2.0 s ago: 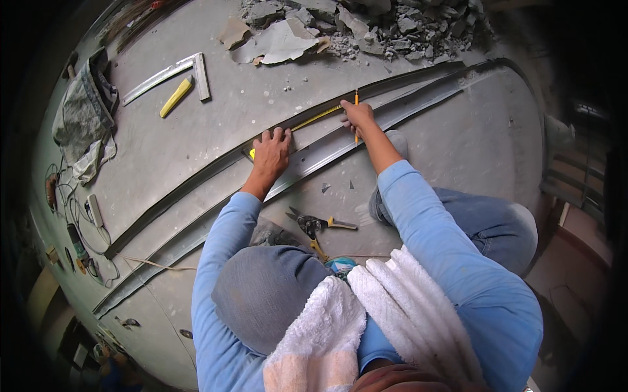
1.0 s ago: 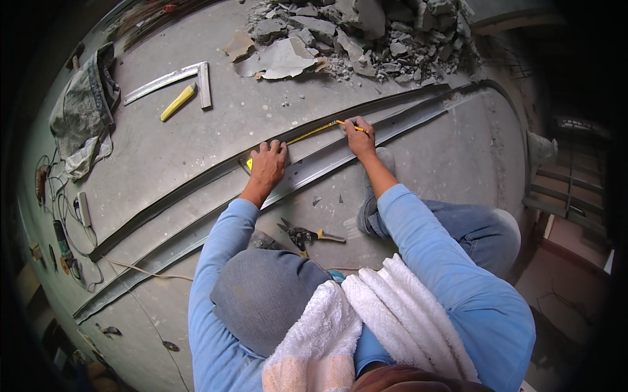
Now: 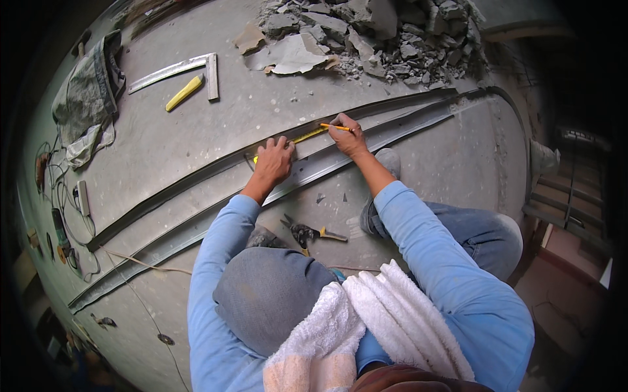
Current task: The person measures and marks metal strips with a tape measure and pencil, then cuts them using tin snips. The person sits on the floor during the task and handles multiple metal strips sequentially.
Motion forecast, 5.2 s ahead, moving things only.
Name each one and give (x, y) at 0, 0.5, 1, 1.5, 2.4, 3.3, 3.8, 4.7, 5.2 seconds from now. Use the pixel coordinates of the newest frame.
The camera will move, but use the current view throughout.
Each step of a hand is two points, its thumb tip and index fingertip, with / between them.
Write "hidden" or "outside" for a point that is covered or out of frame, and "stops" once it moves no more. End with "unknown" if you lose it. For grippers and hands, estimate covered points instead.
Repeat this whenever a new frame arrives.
yellow tape measure: (258, 160) (309, 192) (313, 187) (268, 169) (226, 177) (227, 176) (226, 176) (221, 175) (228, 175)
orange pencil: (338, 127) (354, 102) (321, 118) (344, 118) (321, 127) (341, 124) (329, 138) (319, 136) (315, 128)
long metal angle strip: (259, 147) (246, 154) (213, 172) (237, 159) stops
left hand: (288, 159)/(294, 142) (310, 204)/(316, 188) (315, 207)/(319, 191) (271, 183)/(276, 165) (252, 175)/(256, 155) (253, 176)/(255, 154) (252, 170)/(254, 154) (248, 172)/(250, 153) (254, 172)/(256, 152)
right hand: (329, 126)/(333, 126) (353, 111)/(354, 101) (325, 119)/(321, 117) (323, 122)/(328, 122) (304, 133)/(312, 130) (332, 117)/(329, 127) (323, 132)/(326, 133) (311, 131)/(319, 133) (307, 128)/(309, 128)

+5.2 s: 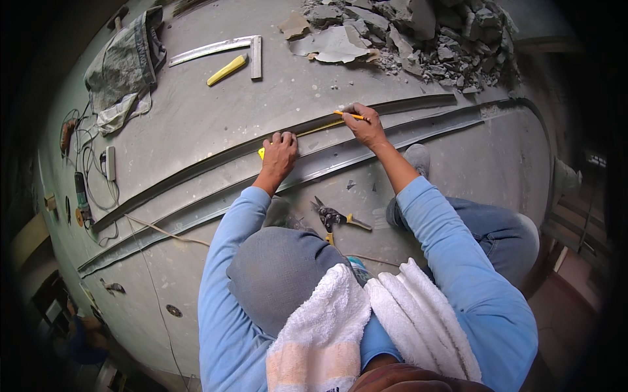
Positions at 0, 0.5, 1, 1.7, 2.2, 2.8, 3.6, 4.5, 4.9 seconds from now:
yellow tape measure: (263, 153) (264, 153) (263, 153) (296, 182) (286, 204) (249, 206) (96, 119) (269, 96) (280, 87)
orange pencil: (353, 116) (342, 125) (340, 126) (344, 119) (379, 138) (347, 133) (297, 134) (292, 143) (295, 133)
left hand: (289, 153)/(293, 134) (289, 154)/(293, 135) (288, 154)/(292, 135) (301, 190)/(306, 172) (291, 213)/(292, 191) (255, 210)/(250, 192) (122, 121)/(120, 69) (272, 106)/(283, 81) (285, 97)/(291, 75)
right hand: (346, 115)/(347, 115) (333, 125)/(337, 123) (333, 126)/(337, 124) (338, 116)/(342, 117) (369, 137)/(369, 140) (343, 141)/(344, 141) (294, 146)/(292, 147) (285, 151)/(288, 158) (291, 146)/(290, 150)

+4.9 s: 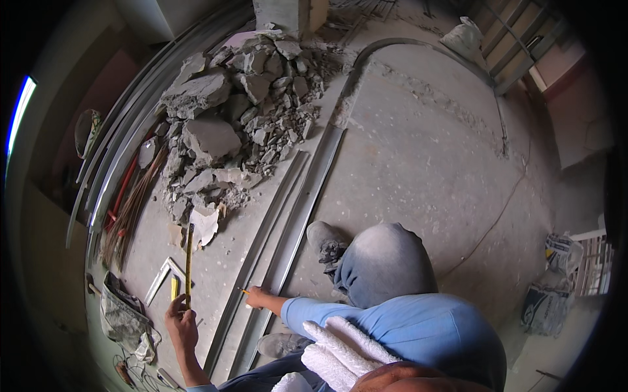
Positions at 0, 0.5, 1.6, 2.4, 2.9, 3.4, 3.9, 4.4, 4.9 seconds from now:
yellow tape measure: (185, 310) (184, 307) (185, 306) (186, 306) (186, 306) (187, 308) (192, 306) (254, 281) (244, 295)
orange pencil: (244, 291) (245, 291) (244, 289) (246, 289) (247, 290) (250, 287) (234, 268) (279, 243) (278, 240)
left hand: (189, 314)/(184, 296) (189, 311)/(184, 294) (189, 310)/(185, 293) (190, 311)/(186, 294) (189, 309)/(187, 294) (193, 307)/(188, 292) (200, 303)/(195, 290) (262, 282)/(254, 266) (257, 280)/(252, 266)
right hand: (248, 302)/(253, 302) (248, 299)/(252, 300) (247, 299)/(250, 298) (246, 295)/(248, 295) (247, 291)/(249, 289) (253, 295)/(258, 296) (224, 266)/(226, 274) (263, 236)/(267, 240) (265, 241)/(268, 242)

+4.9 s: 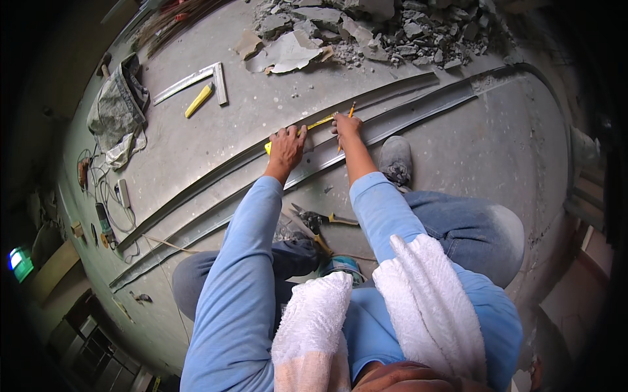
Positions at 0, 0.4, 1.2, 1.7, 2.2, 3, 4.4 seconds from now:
yellow tape measure: (271, 148) (272, 150) (273, 149) (275, 150) (277, 152) (278, 150) (356, 192)
orange pencil: (347, 122) (347, 122) (351, 123) (361, 114) (353, 119) (368, 112) (343, 172)
left hand: (297, 143)/(303, 126) (298, 143)/(303, 127) (299, 141)/(302, 128) (301, 141)/(302, 127) (303, 141)/(303, 128) (304, 143)/(303, 128) (209, 138)/(180, 89)
right hand: (334, 113)/(336, 116) (333, 114)/(333, 117) (344, 108)/(340, 115) (354, 108)/(355, 109) (346, 116)/(349, 116) (356, 108)/(359, 110) (353, 181)/(354, 173)

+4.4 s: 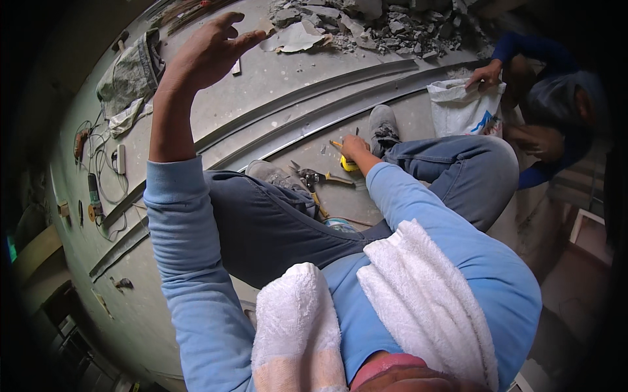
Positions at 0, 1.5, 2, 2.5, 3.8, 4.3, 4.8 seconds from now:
orange pencil: (337, 145) (346, 133) stops
yellow-handled tin snips: (314, 178) (284, 53) (309, 21) (456, 20) (474, 19) (432, 16) (423, 19)
long metal angle strip: (252, 116) (252, 116) (252, 116) (262, 114) (255, 25) (246, 14) (245, 12)
left hand: (263, 38)/(239, 18) (257, 2)/(289, 10) outside/(277, 1) (258, 107)/(256, 107) (250, 23)/(243, 31) (242, 14)/(234, 22) (244, 12)/(231, 24)
right hand: (346, 151)/(346, 145) (303, 52)/(308, 26) (320, 62)/(318, 9) (466, 26)/(449, 2) (467, 33)/(465, 7) (425, 42)/(422, 7) (414, 39)/(414, 13)

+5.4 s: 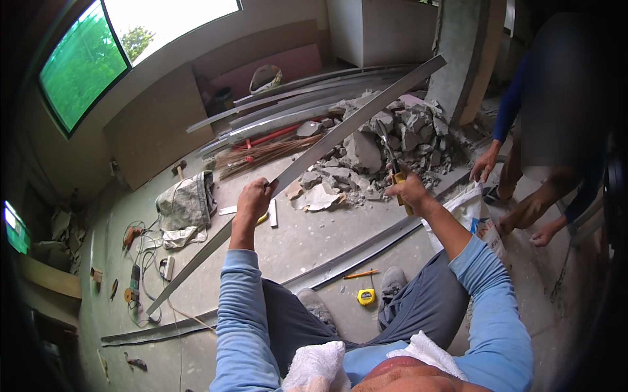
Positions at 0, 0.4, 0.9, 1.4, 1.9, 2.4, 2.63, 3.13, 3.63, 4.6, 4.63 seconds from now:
yellow-handled tin snips: (394, 169) (398, 169) (397, 171) (393, 171) (391, 171) (382, 169) (381, 169) (385, 172) stops
long metal angle strip: (278, 185) (276, 185) (276, 185) (279, 184) (279, 183) (298, 169) (293, 175) (289, 179) stops

